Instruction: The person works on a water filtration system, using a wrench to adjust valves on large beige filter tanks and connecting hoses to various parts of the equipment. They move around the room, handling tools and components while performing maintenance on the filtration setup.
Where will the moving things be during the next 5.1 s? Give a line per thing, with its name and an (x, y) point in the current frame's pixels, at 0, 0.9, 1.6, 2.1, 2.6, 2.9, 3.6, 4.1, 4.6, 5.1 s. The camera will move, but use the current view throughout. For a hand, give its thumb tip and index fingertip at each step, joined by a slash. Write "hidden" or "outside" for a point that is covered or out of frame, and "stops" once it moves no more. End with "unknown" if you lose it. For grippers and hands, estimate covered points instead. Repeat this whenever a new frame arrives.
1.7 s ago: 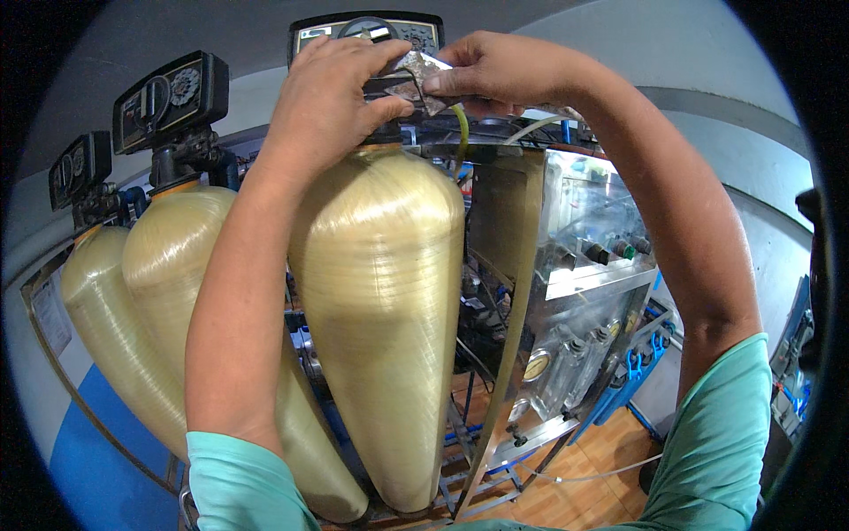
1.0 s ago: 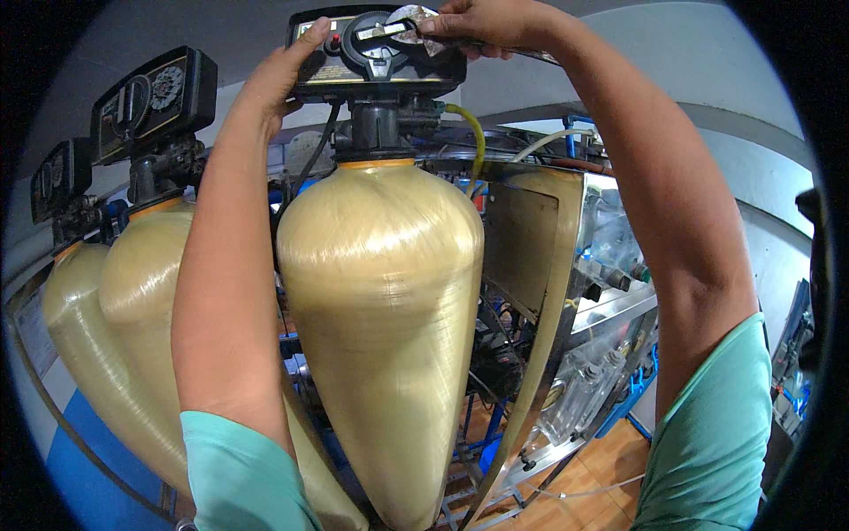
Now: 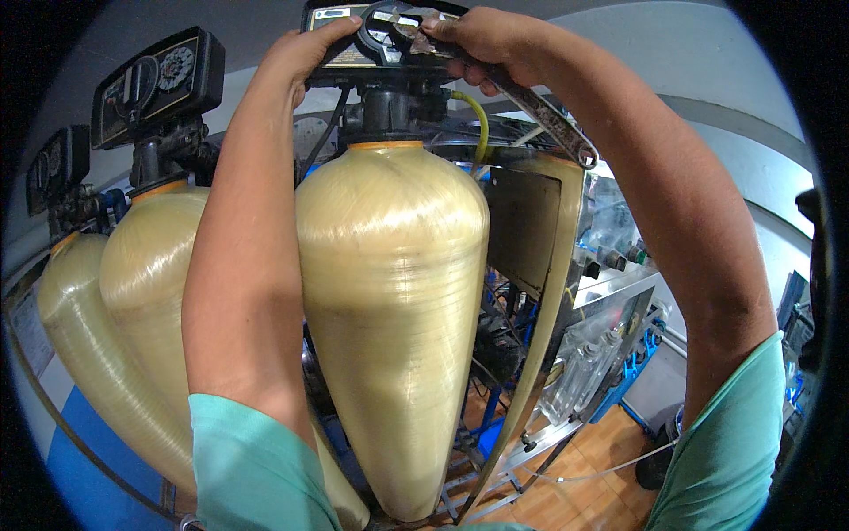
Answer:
adjustable steel wrench: (507, 88) (470, 117) (437, 136) (386, 137) (353, 136) (354, 133) (311, 98) (305, 7) stops
left hand: (358, 29)/(328, 40) (362, 28)/(329, 39) (363, 26)/(327, 37) (359, 30)/(330, 39) (360, 21)/(338, 39) (361, 28)/(332, 41) (327, 62)/(340, 60) (359, 30)/(317, 33) (361, 32)/(311, 42) (360, 32)/(311, 42)
right hand: (421, 25)/(433, 60) (422, 38)/(415, 66) (411, 43)/(399, 63) (401, 43)/(381, 59) (396, 44)/(370, 58) (395, 47)/(366, 61) outside/(298, 2) (409, 46)/(389, 8) (401, 47)/(391, 14) (388, 27)/(407, 12)

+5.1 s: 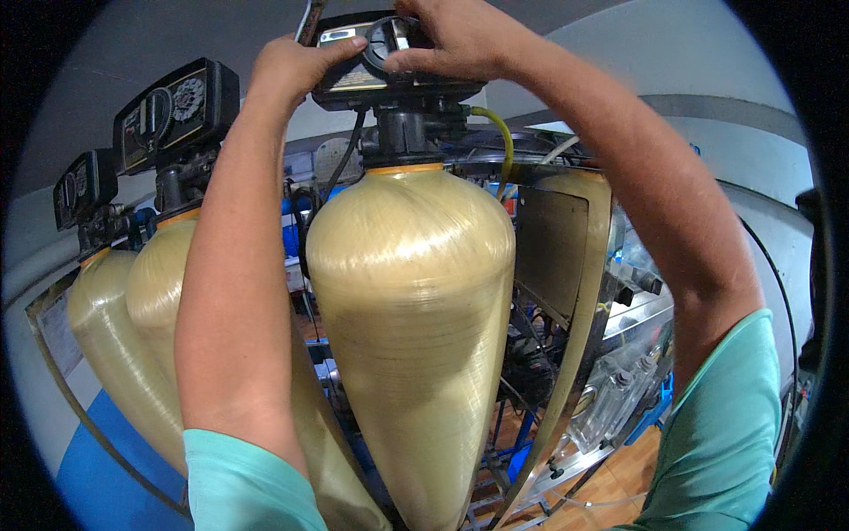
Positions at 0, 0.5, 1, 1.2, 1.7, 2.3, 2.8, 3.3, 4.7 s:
adjustable steel wrench: (308, 29) (323, 33) (327, 31) (329, 31) (329, 32) (333, 28) (330, 28) (332, 28) (293, 56)
round black valve dial knob: (391, 42) (407, 49) (411, 51) (411, 50) (410, 51) (413, 50) (410, 51) (414, 48) (399, 52)
left hand: (371, 51)/(326, 64) (372, 49)/(327, 57) (372, 51)/(328, 53) (372, 53)/(331, 53) (372, 51)/(327, 52) (376, 51)/(331, 53) (373, 50)/(327, 58) (375, 50)/(331, 53) (330, 39)/(315, 80)
right hand: (397, 44)/(417, 26) (389, 33)/(419, 47) (400, 38)/(411, 42) (394, 35)/(415, 47) (382, 28)/(419, 55) (389, 31)/(419, 61) (387, 30)/(417, 61) (385, 42)/(420, 67) (383, 35)/(414, 65)

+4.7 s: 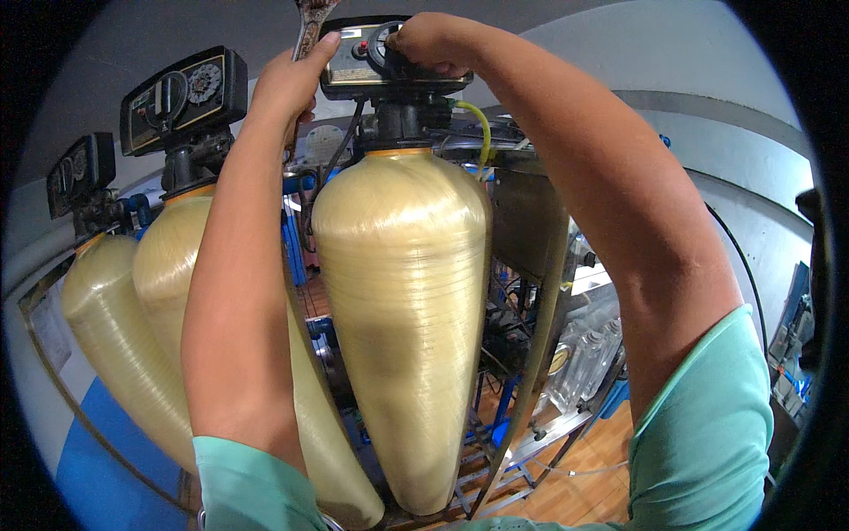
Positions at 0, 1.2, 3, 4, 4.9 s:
adjustable steel wrench: (304, 50) (681, 453) (764, 472) hidden hidden
long black hose: (740, 259) (740, 259) hidden (765, 390) (769, 425)
left hand: (340, 38)/(321, 73) (636, 487)/(654, 456) unknown
right hand: (383, 36)/(408, 63) (708, 458)/(702, 446) (763, 461)/(762, 465) unknown

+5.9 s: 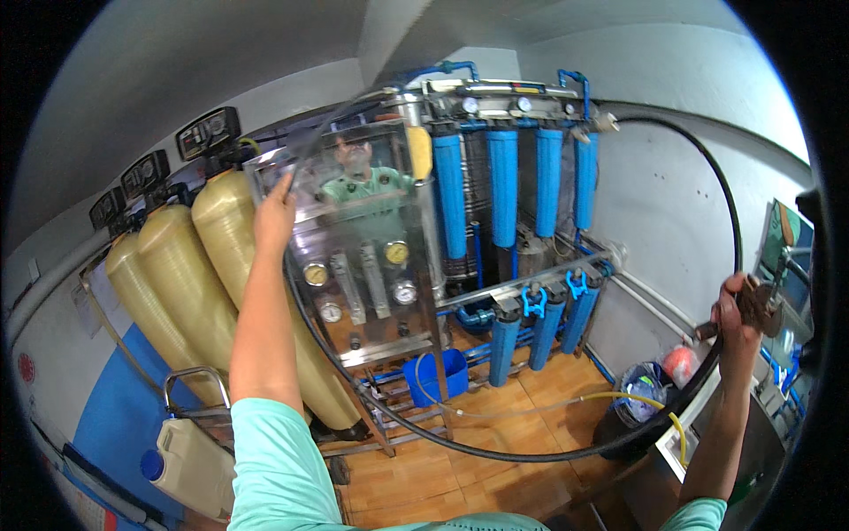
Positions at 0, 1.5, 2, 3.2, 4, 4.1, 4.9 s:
adjustable steel wrench: (736, 315) (294, 96) (314, 71) (297, 524) (124, 488) (123, 482) (123, 413)
long black hose: (348, 385) (248, 233) (251, 238) (259, 278) stops
left hand: (295, 197)/(292, 177) (299, 318)/(296, 305) (310, 319)/(304, 297) outside (133, 523)/(138, 523) (117, 489)/(121, 488) (116, 416)/(119, 414)
right hand: (726, 297)/(729, 283) (286, 104)/(297, 101) (305, 81)/(308, 76) (296, 529)/(301, 522) (122, 490)/(126, 494) (121, 485)/(125, 487) (122, 415)/(125, 413)

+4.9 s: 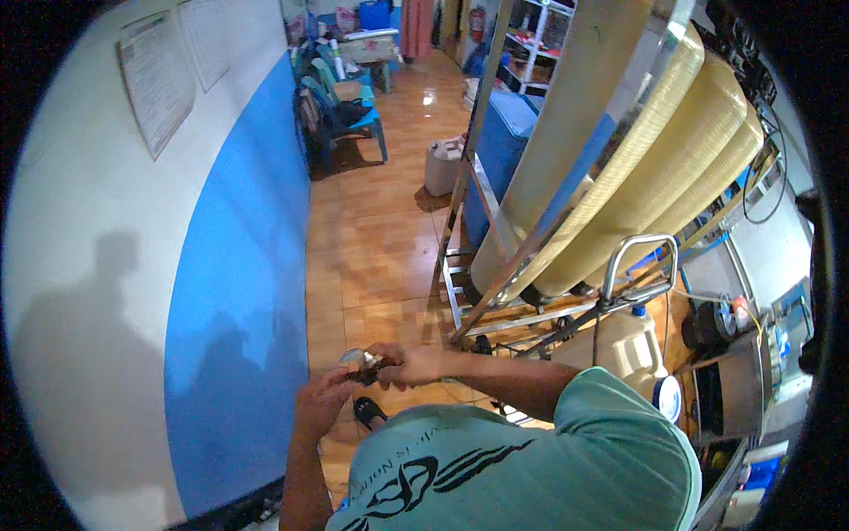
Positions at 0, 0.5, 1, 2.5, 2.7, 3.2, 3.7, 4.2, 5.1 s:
adjustable steel wrench: (371, 366) (462, 313) (428, 202) (501, 127) (499, 122) (492, 122) (494, 132) (485, 120) (495, 122)
left hand: (351, 388)/(346, 373) (305, 253)/(303, 248) (285, 281)/(285, 285) (399, 87)/(398, 89) (435, 79)/(435, 81) (483, 96)/(483, 99) (517, 89)/(517, 92) (546, 122)/(545, 125) (677, 63)/(684, 61)
right hand: (379, 374)/(370, 362) (450, 320)/(461, 318) (424, 206)/(433, 208) (520, 123)/(518, 125) (519, 120)/(516, 123) (513, 124)/(511, 127) (507, 133)/(501, 140) (492, 119)/(486, 125) (493, 117)/(490, 120)

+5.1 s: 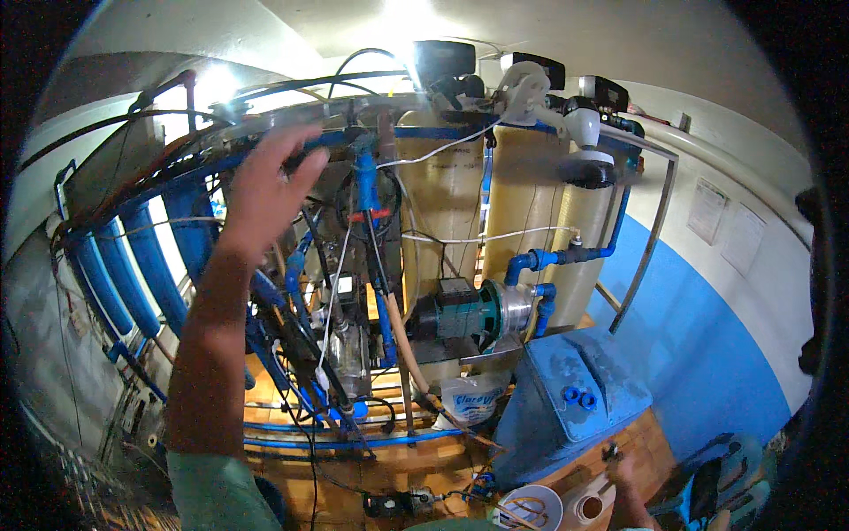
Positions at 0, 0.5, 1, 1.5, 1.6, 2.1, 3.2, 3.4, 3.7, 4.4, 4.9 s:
adjustable steel wrench: (612, 461) (579, 463) (528, 462) (444, 453) (410, 400) (314, 118) (292, 78) (259, 122) (305, 169) (549, 509) (470, 506)
long black hose: (358, 53) (365, 48) (360, 46) (305, 32) (293, 40) (326, 89) (299, 53) (278, 29) (578, 3) (329, 215) (204, 430)
left hand: (329, 159)/(319, 130) (402, 90)/(421, 59) (409, 87)/(433, 73) (288, 85)/(296, 67) (268, 107)/(274, 89) (258, 231)/(259, 198) (133, 120)/(184, 100) (120, 81)/(185, 68) unknown
right hand: (619, 463)/(619, 461) (561, 513)/(563, 511) (517, 509)/(520, 507) (427, 471)/(435, 456) (386, 416)/(395, 387) (265, 83)/(283, 87) (266, 4)/(278, 18) (225, 30)/(252, 27) (261, 47)/(306, 18) (534, 517)/(532, 496) (477, 520)/(477, 504)

